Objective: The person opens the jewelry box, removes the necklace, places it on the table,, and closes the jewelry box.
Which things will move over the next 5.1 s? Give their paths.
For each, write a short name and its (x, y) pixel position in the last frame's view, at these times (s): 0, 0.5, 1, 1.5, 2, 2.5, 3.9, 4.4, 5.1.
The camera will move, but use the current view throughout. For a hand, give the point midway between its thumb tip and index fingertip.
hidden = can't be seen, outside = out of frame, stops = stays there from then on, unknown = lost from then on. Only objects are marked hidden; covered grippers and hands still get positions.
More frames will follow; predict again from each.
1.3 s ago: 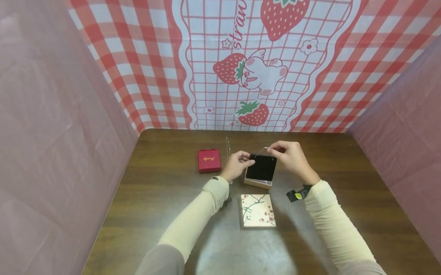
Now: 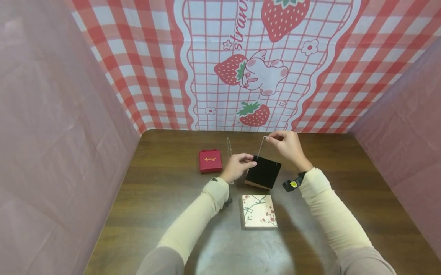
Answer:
thin chain necklace: (263, 145) (266, 141) (277, 146) (276, 141) (275, 140) (277, 137) (280, 133) (280, 133) (288, 130)
black foam insert: (263, 172) (264, 169) (263, 166) (261, 164) (258, 165) (256, 167) (249, 163) stops
left hand: (259, 160) (261, 158) (258, 156) (254, 155) (250, 155) (249, 156) (244, 155) stops
right hand: (270, 138) (273, 134) (279, 131) (280, 128) (280, 125) (285, 116) (290, 113) (291, 113) (302, 114)

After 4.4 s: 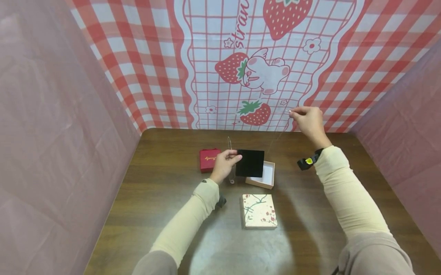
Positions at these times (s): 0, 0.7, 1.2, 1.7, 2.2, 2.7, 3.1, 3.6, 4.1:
thin chain necklace: (281, 132) (289, 130) (287, 143) (288, 150) (289, 155) stops
right hand: (293, 112) (303, 113) (300, 143) (298, 162) (298, 170) (299, 174) (299, 177) stops

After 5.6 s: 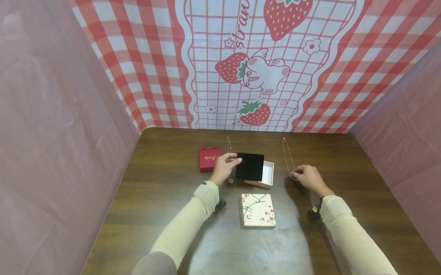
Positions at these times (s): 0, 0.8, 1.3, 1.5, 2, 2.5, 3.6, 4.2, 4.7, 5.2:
black foam insert: (249, 167) (250, 167) (252, 167) (252, 167) (253, 168) (254, 168) (257, 167) (261, 167) stops
left hand: (244, 157) (245, 157) (246, 158) (247, 158) (248, 159) (248, 159) (250, 159) (253, 159) (255, 163) (254, 164)
right hand: (295, 173) (290, 168) (284, 166) (281, 165) (275, 164) (272, 163) (273, 163) (277, 162) (279, 165) (277, 166)

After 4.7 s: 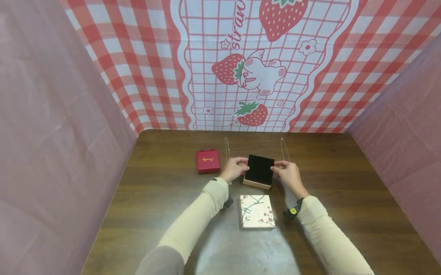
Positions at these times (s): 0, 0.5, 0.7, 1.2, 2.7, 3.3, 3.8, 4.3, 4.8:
left hand: (253, 164) (252, 165) (252, 165) (254, 166) (255, 173) (255, 174) (255, 170) stops
right hand: (277, 166) (275, 167) (274, 167) (273, 168) (267, 175) (267, 175) (268, 175) (269, 175) (272, 176)

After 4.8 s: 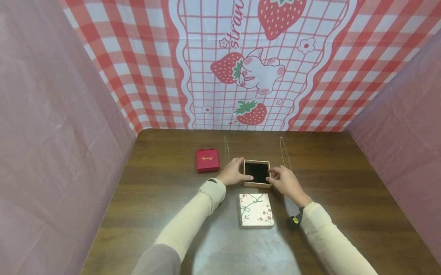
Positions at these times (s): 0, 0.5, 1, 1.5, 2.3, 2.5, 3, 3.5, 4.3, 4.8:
floral jewelry box lid: (256, 210) (256, 210) (256, 210) (256, 210) (255, 210) (257, 209) (264, 200) (267, 191) (263, 174) (260, 170)
tan jewelry box base: (256, 174) (257, 174) (257, 174) (258, 174) (257, 174) (258, 174) (257, 173) (257, 171) (247, 174) (246, 174)
right hand: (271, 175) (263, 191) (261, 203) (262, 208) (262, 210) (264, 208) (272, 200) (275, 191) (271, 175) (269, 170)

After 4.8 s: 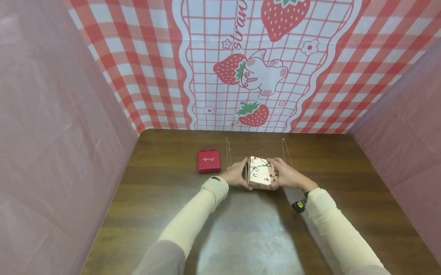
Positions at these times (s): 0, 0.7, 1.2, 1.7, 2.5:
tan jewelry box base: (247, 176) (257, 186) hidden hidden hidden

